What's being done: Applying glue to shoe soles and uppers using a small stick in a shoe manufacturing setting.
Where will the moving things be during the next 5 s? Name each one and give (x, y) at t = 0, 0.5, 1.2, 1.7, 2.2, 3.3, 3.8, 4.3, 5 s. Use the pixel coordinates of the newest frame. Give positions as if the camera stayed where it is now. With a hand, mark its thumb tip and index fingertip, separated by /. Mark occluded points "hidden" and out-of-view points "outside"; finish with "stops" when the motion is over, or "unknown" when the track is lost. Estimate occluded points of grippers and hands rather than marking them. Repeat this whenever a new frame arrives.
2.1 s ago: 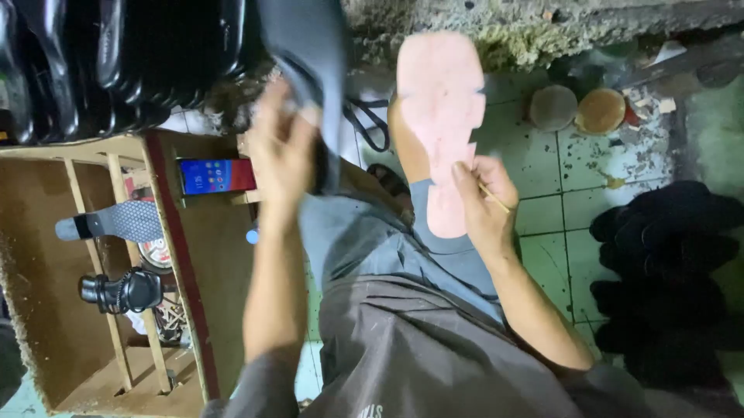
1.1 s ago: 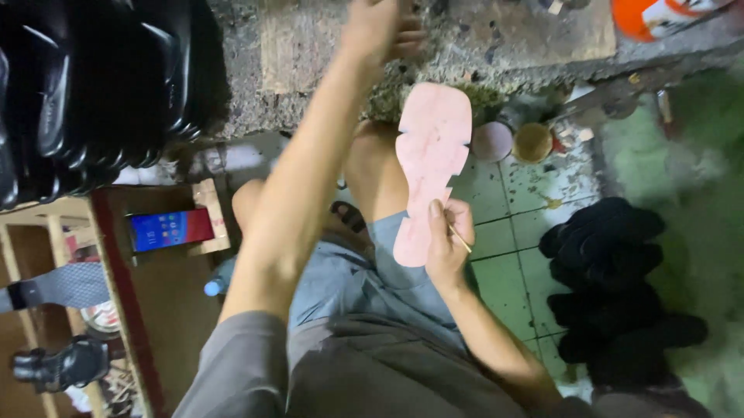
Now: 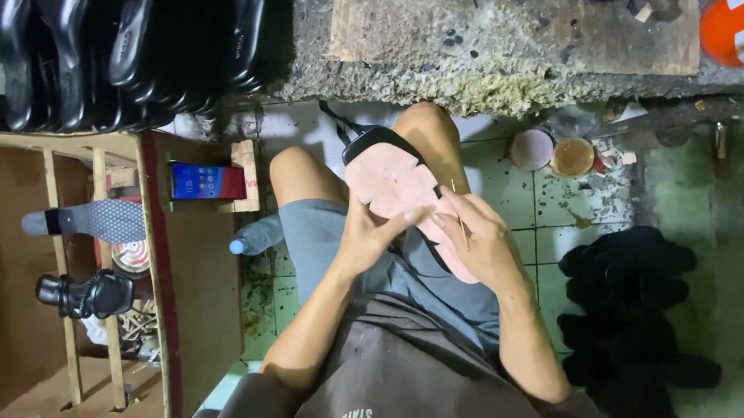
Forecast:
pink notched insole template: (409, 203) (403, 199) (398, 193) (386, 219) (405, 219) (387, 230) (388, 235) (382, 222) (401, 199)
thin yellow stick: (460, 217) (473, 250) (467, 246) (505, 262) (463, 211) (482, 215) (472, 220) (513, 216) (503, 234)
black shoe sole: (401, 197) (398, 200) (398, 196) (380, 206) (408, 209) (393, 206) (387, 212) (391, 202) (403, 183)
left hand: (416, 217)/(378, 165) (387, 182)/(369, 176) (379, 173)/(369, 175) (405, 202)/(406, 198) (401, 219)/(407, 214) (376, 215)/(374, 206) (380, 227)/(381, 212) (361, 204)/(365, 200) (390, 201)/(367, 197)
right hand: (437, 218)/(438, 191) (434, 258)/(469, 225) (433, 249)/(467, 222) (471, 248)/(466, 240) (441, 202)/(435, 202) (440, 210)/(437, 206) (439, 210)/(431, 210) (484, 198)/(467, 192) (477, 202)/(491, 195)

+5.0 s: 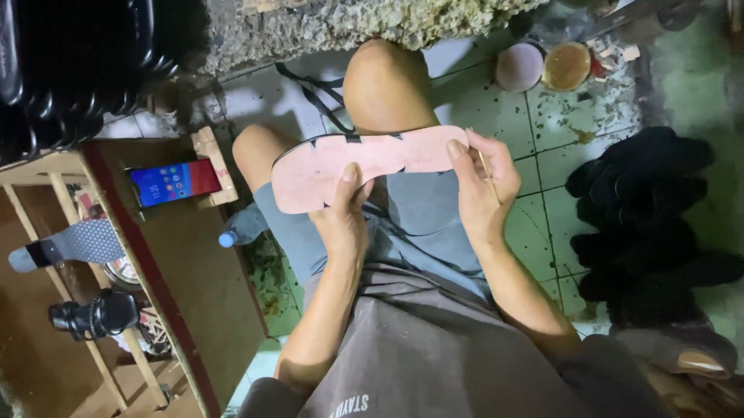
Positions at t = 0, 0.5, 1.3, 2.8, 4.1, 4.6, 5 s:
pink notched insole template: (370, 160) (352, 166) (356, 170) (352, 162) (349, 137) (392, 110) (383, 117)
thin yellow stick: (488, 176) (485, 166) (439, 127) (432, 210) (423, 168) (445, 172) (440, 177)
black shoe sole: (367, 142) (351, 145) (357, 153) (347, 146) (336, 167) outside outside
left hand: (357, 165)/(335, 165) (333, 172)/(320, 170) (341, 172)/(345, 169) (343, 167)/(318, 169) (379, 168)/(341, 130) outside (189, 17)/outside
right hand: (453, 147)/(468, 134) (465, 158)/(461, 143) (409, 136)/(411, 149) (404, 186)/(407, 192) (391, 157)/(394, 148) (414, 149)/(415, 147) (409, 155)/(412, 158)

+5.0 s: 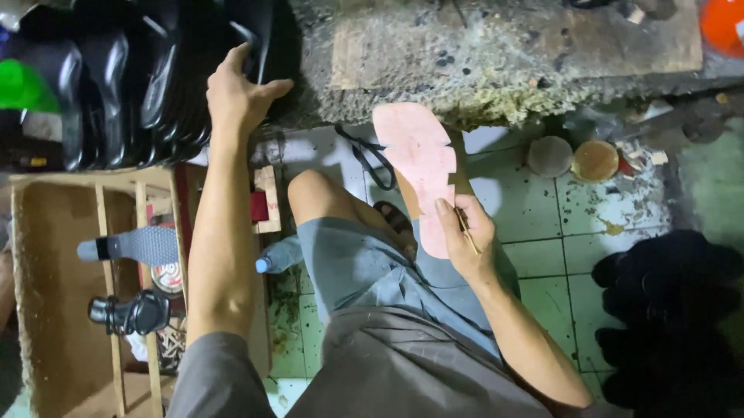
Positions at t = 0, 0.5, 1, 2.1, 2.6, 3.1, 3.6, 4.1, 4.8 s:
pink notched insole template: (424, 174) (493, 164) (490, 160) (415, 209) (406, 206) (403, 208) (389, 228) (409, 226) (412, 226)
thin yellow stick: (467, 230) (490, 238) (495, 234) (450, 216) (472, 258) (467, 261) (510, 257) (478, 222) (458, 214)
black shoe sole: hidden hidden outside (407, 203) (402, 210) (402, 210) (385, 211) (416, 217) (417, 217)
left hand: (288, 84)/(250, 44) (475, 1)/outside outside (411, 200)/(398, 189) (393, 195)/(378, 192) (382, 193)/(376, 194) (402, 218)/(397, 210) (409, 224)/(398, 231) (411, 227)/(406, 228)
right hand: (442, 208)/(444, 211) (485, 204)/(480, 206) (485, 198)/(480, 207) (438, 224)/(438, 192) (435, 266)/(472, 230) (431, 265)/(464, 233) (478, 251)/(474, 243) (454, 216)/(446, 206) (443, 210)/(444, 216)

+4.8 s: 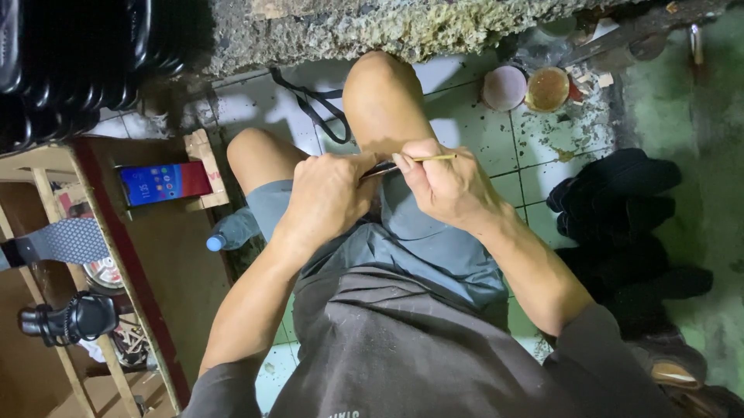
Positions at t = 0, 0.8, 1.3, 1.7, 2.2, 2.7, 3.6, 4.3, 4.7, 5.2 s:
pink notched insole template: (374, 179) (372, 201) (373, 202) (361, 163) (379, 165) (355, 168) (352, 174) (350, 173) (351, 166) (350, 160)
thin yellow stick: (424, 159) (444, 150) (445, 139) (451, 177) (489, 191) (494, 167) (461, 122) (399, 112) (446, 207) (422, 210)
black shoe sole: (379, 168) (371, 171) (374, 176) (364, 141) (377, 144) (356, 148) (357, 156) (351, 155) (343, 148) (346, 146)
left hand: (374, 180)/(368, 181) (360, 188)/(353, 195) (355, 191)/(352, 192) (334, 167)/(318, 161) (352, 168)/(324, 168) (321, 174)/(309, 172) (322, 175)/(319, 166) (339, 173)/(332, 164) (319, 173)/(289, 171) (323, 168)/(298, 166)
right hand: (407, 156)/(409, 164) (409, 150)/(401, 156) (416, 140)/(405, 152) (439, 183)/(438, 154) (460, 157)/(472, 150) (466, 156)/(458, 149) (425, 123)/(417, 124) (367, 125)/(368, 134) (410, 176)/(412, 184) (403, 179)/(405, 192)

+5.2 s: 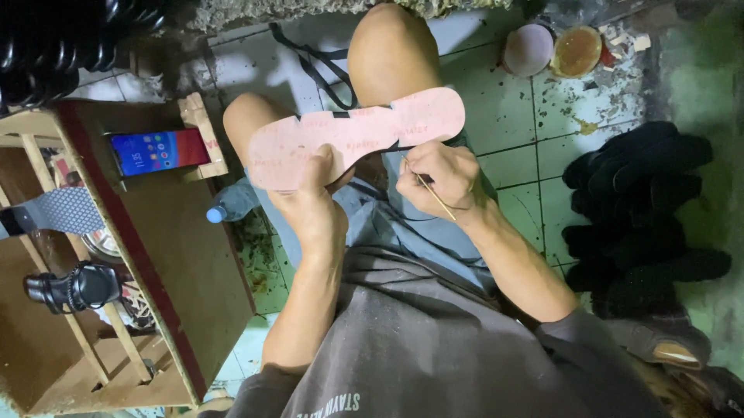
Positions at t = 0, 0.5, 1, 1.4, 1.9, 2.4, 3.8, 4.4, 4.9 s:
pink notched insole template: (356, 136) (357, 136) (372, 150) (386, 138) (402, 117) (414, 118) (442, 143) (433, 133) (438, 129)
thin yellow stick: (432, 194) (432, 193) (439, 161) (451, 160) (456, 159) (466, 156) (483, 163) (482, 157) (488, 156)
black shoe sole: (351, 120) (352, 119) (364, 172) (347, 144) outside outside stops
left hand: (325, 144)/(299, 142) (327, 146)/(300, 141) (356, 146)/(338, 129) (397, 170)/(355, 108) outside outside outside outside outside
right hand: (413, 159)/(415, 174) (411, 160)/(416, 176) (398, 162)/(403, 129) (409, 141)/(417, 128) (423, 137)/(426, 130) (436, 131)/(438, 136) (457, 131)/(452, 142) (456, 130)/(450, 136) (460, 124)/(453, 125)

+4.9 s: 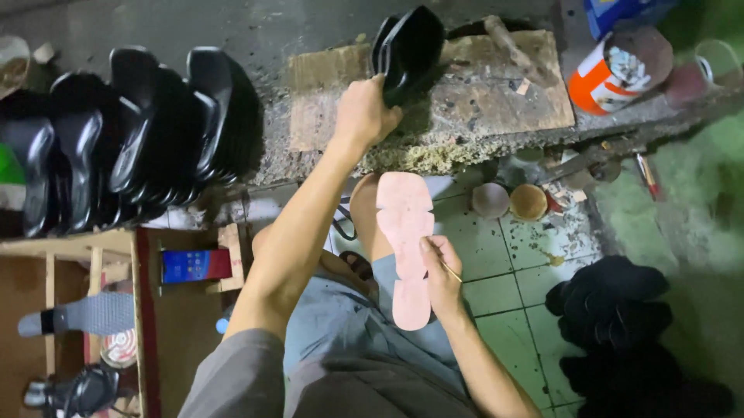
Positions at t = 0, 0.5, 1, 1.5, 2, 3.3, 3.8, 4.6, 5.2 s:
pink notched insole template: (409, 246) (405, 245) (375, 242) (366, 241) (366, 246) (370, 265) (368, 263) (368, 283) (372, 251)
thin yellow stick: (448, 266) (426, 260) (411, 263) (427, 291) (428, 294) (412, 251) (446, 247) (410, 253) (470, 262)
black shoe sole: (401, 64) (377, 233) (363, 251) (360, 250) (364, 249) (373, 257) (366, 247) (364, 257) (370, 233)
stack of black shoe soles: (409, 52) (361, 131) stops
left hand: (398, 111)/(389, 91) (382, 270)/(390, 264) (366, 238)/(350, 230) (357, 236)/(337, 225) (353, 234)/(343, 231) (371, 263)/(358, 275) (372, 261)/(370, 248) (358, 274)/(351, 274) (353, 248)/(329, 245)
right hand: (424, 242)/(420, 244) (406, 242)/(418, 229) (390, 256)/(400, 217) (397, 302)/(423, 258) (402, 302)/(424, 264) (388, 244)/(389, 252) (417, 237)/(408, 235) (382, 245)/(377, 247) (428, 257)/(438, 237)

